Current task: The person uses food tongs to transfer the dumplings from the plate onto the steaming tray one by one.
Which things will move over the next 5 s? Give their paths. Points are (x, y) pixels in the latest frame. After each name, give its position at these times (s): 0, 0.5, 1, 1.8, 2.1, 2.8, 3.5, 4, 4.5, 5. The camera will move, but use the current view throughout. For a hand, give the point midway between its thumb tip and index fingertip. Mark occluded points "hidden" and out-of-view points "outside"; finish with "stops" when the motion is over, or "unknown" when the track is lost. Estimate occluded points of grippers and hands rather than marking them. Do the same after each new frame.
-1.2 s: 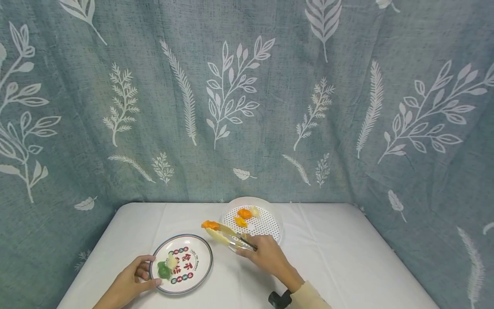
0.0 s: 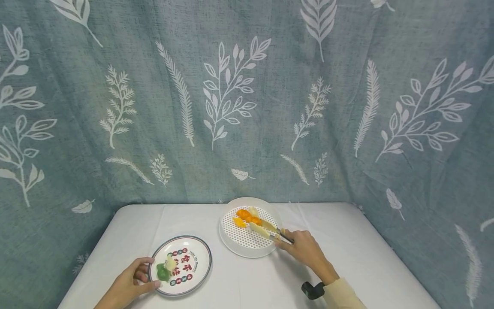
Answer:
food tongs with cream tips: (271, 232) (270, 232) (269, 230) (245, 233) (233, 241) (204, 262) (198, 267) (196, 270) (193, 268) (200, 262)
white dumpling: (171, 264) (171, 264) (171, 264) (171, 264) (171, 264) (171, 264) (171, 264) (171, 264) (171, 261) (178, 253)
right hand: (283, 234) (282, 236) (281, 235) (260, 235) (247, 242) (223, 267) (218, 267) (214, 271) (211, 268) (218, 262)

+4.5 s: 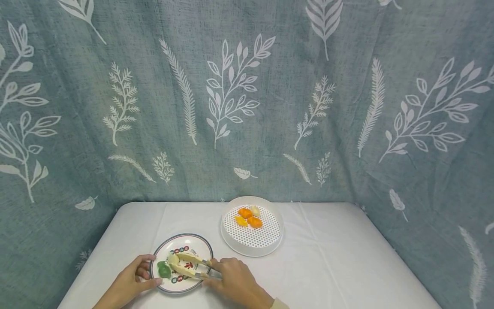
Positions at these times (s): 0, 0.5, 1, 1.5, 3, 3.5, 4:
food tongs with cream tips: (195, 267) (202, 261) (217, 247) (237, 237) (254, 237) (254, 235) (247, 235)
white dumpling: (173, 259) (180, 251) (197, 237) (217, 225) (236, 229) stops
right hand: (213, 267) (220, 261) (235, 250) (253, 241) (266, 241) (267, 238) (260, 239)

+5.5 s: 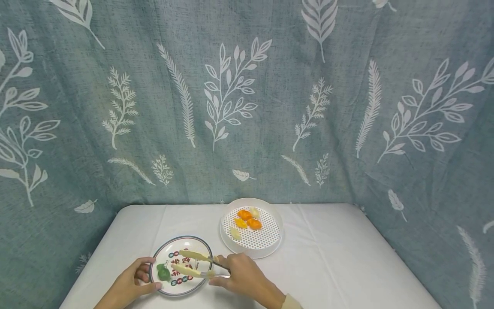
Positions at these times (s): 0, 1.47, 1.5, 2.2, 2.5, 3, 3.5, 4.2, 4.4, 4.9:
food tongs with cream tips: (201, 265) (188, 277) (188, 277) (193, 271) (199, 266) (213, 257) (230, 250) (255, 244) (261, 242) (267, 242)
green dumpling: (164, 273) (163, 269) (163, 268) (168, 260) (174, 255) (189, 245) (208, 236) (233, 229) (239, 228) (246, 229)
right hand: (219, 264) (206, 276) (206, 276) (211, 271) (216, 268) (231, 259) (246, 252) (269, 247) (275, 246) (279, 244)

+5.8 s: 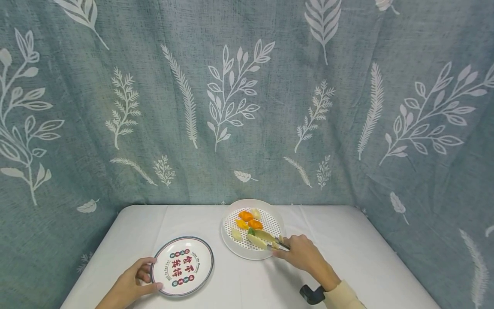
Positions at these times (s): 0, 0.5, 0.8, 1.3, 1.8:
food tongs with cream tips: (269, 242) (269, 236) (264, 238) (240, 255) (216, 269)
right hand: (283, 245) (283, 240) (278, 241) (256, 258) (233, 271)

